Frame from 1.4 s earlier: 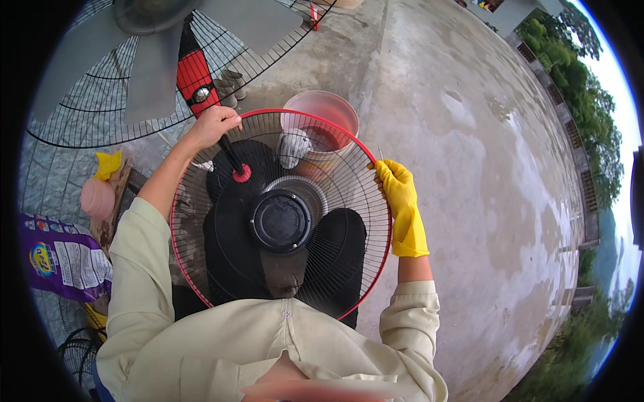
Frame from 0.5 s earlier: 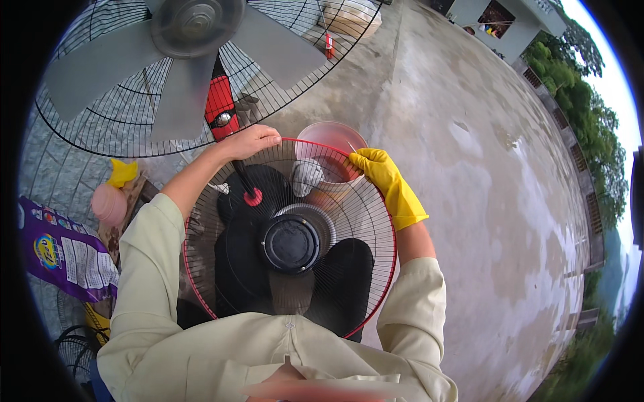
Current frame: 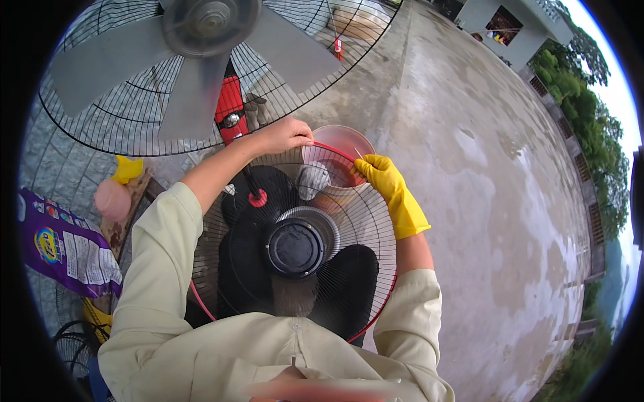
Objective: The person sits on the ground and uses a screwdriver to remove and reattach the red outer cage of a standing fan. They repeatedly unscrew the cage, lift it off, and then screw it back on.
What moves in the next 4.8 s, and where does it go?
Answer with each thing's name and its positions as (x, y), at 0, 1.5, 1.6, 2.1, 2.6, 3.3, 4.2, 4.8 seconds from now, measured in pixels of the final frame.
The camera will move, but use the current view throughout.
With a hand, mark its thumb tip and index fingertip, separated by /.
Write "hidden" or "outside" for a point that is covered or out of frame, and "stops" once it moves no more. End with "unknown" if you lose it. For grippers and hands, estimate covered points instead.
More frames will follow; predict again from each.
black wire fan cage with red rim: (294, 246) (295, 251) (295, 251) (296, 245) (304, 252) (297, 252) (300, 258) (301, 259)
small screwdriver: (360, 157) hidden hidden (381, 159) (417, 202) hidden (408, 291) (416, 267)
left hand: (313, 144)/(310, 144) (195, 240)/(204, 243) (196, 242)/(205, 243) (210, 282)/(214, 276) (219, 294)/(220, 285) (200, 250)/(207, 246) (213, 241)/(210, 247) (214, 240)/(216, 240)
right hand: (356, 160)/(351, 164) (368, 167)/(366, 175) (369, 167)/(367, 175) (373, 166)/(372, 175) (407, 207)/(402, 213) (397, 211)/(399, 215) (403, 265)/(400, 260) (416, 246)/(419, 239)

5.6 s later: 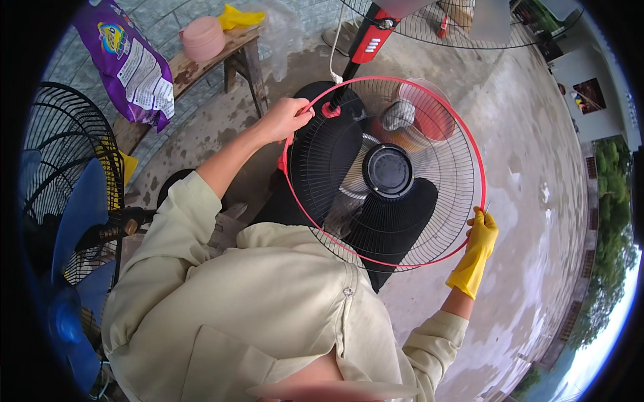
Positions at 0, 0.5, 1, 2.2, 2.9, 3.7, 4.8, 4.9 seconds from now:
small screwdriver: (485, 208) hidden hidden (452, 267) (457, 251) (468, 187) (474, 176) (475, 175)
left hand: (312, 115)/(309, 118) (311, 113)/(310, 115) (310, 114)/(310, 117) (312, 115)/(310, 118) (311, 115)/(309, 118) (303, 95)/(296, 104) (323, 84)/(311, 93) (327, 79)/(315, 88)
right hand: (479, 210)/(475, 208) (467, 232)/(465, 228) (471, 232)/(466, 229) (469, 234)/(464, 230) (470, 224)/(464, 223) (466, 188)/(468, 187) (472, 177)/(474, 177) (472, 176)/(474, 175)

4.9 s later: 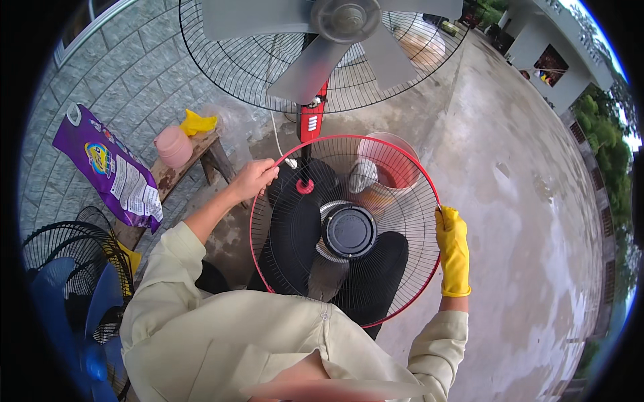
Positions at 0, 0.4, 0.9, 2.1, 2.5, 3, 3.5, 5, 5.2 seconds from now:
black wire fan cage with red rim: (348, 231) (347, 227) (349, 228) (347, 228) (349, 228) (346, 229) (349, 229) (380, 218) (394, 227)
small screwdriver: (441, 210) (439, 208) (436, 188) (405, 150) (424, 170) (431, 190) (440, 251) (464, 248) (498, 218)
left hand: (277, 169)/(271, 179) (336, 134)/(332, 137) (349, 135)/(333, 143) (362, 137)/(348, 145) (360, 138)/(347, 146) (350, 141)/(342, 144) (294, 150)/(286, 159) (308, 289)/(299, 298) (368, 211)/(370, 199)
right hand: (438, 212)/(440, 210) (435, 206)/(436, 204) (433, 188)/(426, 195) (402, 156)/(402, 155) (418, 171)/(415, 173) (425, 193)/(422, 186) (434, 251)/(430, 248) (458, 249)/(453, 249) (490, 223)/(487, 216)

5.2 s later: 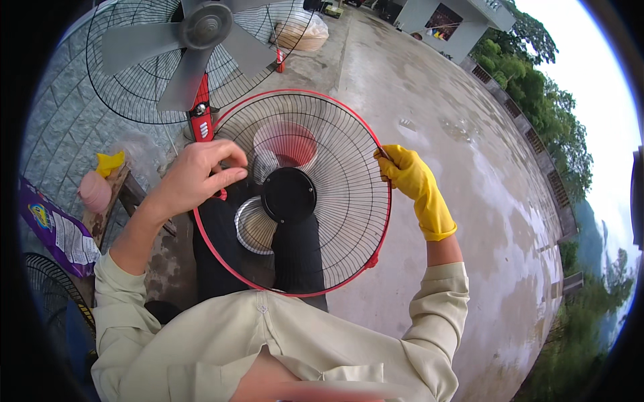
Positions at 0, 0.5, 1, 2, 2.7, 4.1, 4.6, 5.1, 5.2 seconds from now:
black wire fan cage with red rim: (290, 194) (263, 206) (244, 205) (243, 206) (261, 218) (269, 195) (266, 214) (264, 208) (262, 206)
small screwdriver: (384, 154) (369, 158) (344, 186) (330, 239) (346, 235) (337, 254) (340, 283) (356, 196) (356, 190)
left hand: (246, 177)/(245, 167) (298, 119)/(294, 117) (267, 118)/(259, 123) (260, 119)/(256, 119) (231, 134)/(228, 138) (204, 152)/(205, 153) (190, 176)/(193, 170) (185, 182)/(186, 174) (184, 184)/(184, 175)
right hand: (377, 160)/(375, 156) (349, 166)/(348, 156) (334, 188)/(330, 186) (320, 234)/(324, 229) (341, 233)/(338, 231) (329, 253)/(337, 244) (332, 278)/(341, 268) (353, 183)/(347, 186) (350, 175)/(343, 179)

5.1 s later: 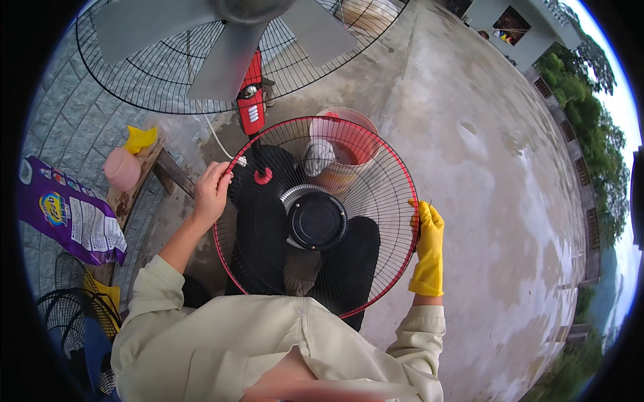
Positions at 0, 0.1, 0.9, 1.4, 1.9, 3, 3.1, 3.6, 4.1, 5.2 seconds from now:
black wire fan cage with red rim: (316, 219) (315, 217) (313, 211) (313, 216) (312, 219) (323, 219) (334, 216) (327, 243) (253, 277) (309, 308)
small screwdriver: (419, 220) (420, 213) (415, 172) hidden hidden hidden hidden (289, 246) (274, 287) (356, 306)
left hand: (227, 175)/(228, 166) (224, 176)/(226, 165) (224, 176)/(225, 167) (223, 177)/(223, 169) (212, 179)/(214, 168) (331, 112)/(331, 108) (338, 107)/(338, 101) (277, 184)/(267, 181) (232, 254)/(227, 244) (295, 287)/(299, 268)
right hand: (418, 205)/(411, 205) (418, 196)/(408, 198) (402, 169)/(404, 173) (409, 183)/(406, 185) (407, 235)/(406, 227) (420, 244)/(421, 236) (437, 236)/(438, 226) (274, 264)/(297, 195) (265, 294)/(240, 271) (375, 309)/(373, 273)

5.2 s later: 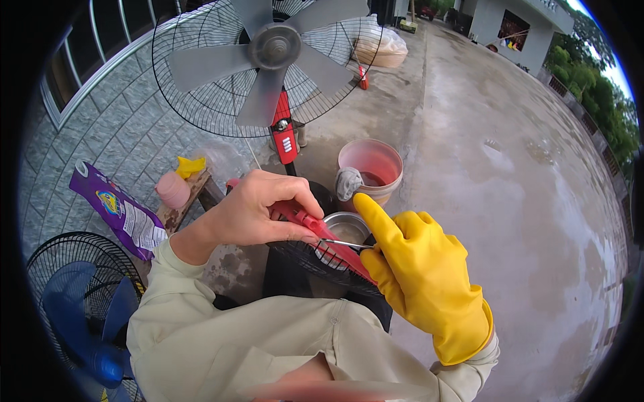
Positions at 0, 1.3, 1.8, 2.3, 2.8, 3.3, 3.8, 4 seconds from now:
black wire fan cage with red rim: (322, 253) (339, 244) (328, 242) (319, 247) (314, 247) (317, 245) (315, 242) (317, 249)
small screwdriver: (357, 245) (346, 218) (378, 217) (364, 231) (361, 225) (366, 225) (360, 222) (354, 230)
left hand: (312, 236)/(314, 215) (324, 219)/(324, 200) (341, 229)/(336, 208) (335, 235)/(327, 216) (333, 231)/(324, 212) (337, 234)/(327, 213) (332, 234)/(323, 211) (333, 240)/(323, 218)
right hand: (377, 255)/(364, 209) (360, 223)/(353, 217) (380, 228)/(391, 210) (373, 240)/(378, 238) (384, 239)/(380, 216) (381, 233)/(387, 221) (377, 231)/(377, 220) (379, 241)/(376, 236)

